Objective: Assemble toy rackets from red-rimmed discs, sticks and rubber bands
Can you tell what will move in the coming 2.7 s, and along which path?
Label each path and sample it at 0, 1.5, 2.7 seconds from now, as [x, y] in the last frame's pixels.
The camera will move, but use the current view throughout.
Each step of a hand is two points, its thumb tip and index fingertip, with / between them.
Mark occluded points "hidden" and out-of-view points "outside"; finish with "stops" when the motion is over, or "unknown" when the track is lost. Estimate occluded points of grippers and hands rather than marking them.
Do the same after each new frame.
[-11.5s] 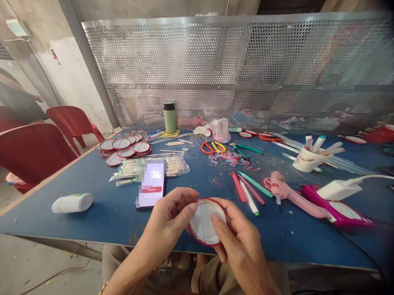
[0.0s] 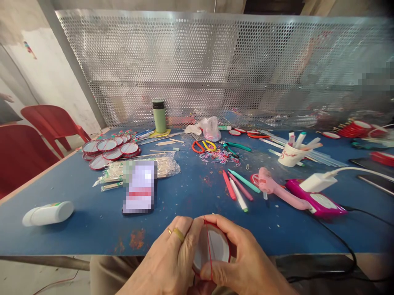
red-rimmed white disc: [211, 250] [193, 222] [202, 219]
red rubber band: [210, 250] [194, 221] [200, 219]
left hand: [198, 264]/[206, 219] [191, 240]/[184, 202] [211, 249]/[196, 195]
right hand: [196, 272]/[192, 229] [211, 228]/[201, 214] [214, 222]/[211, 201]

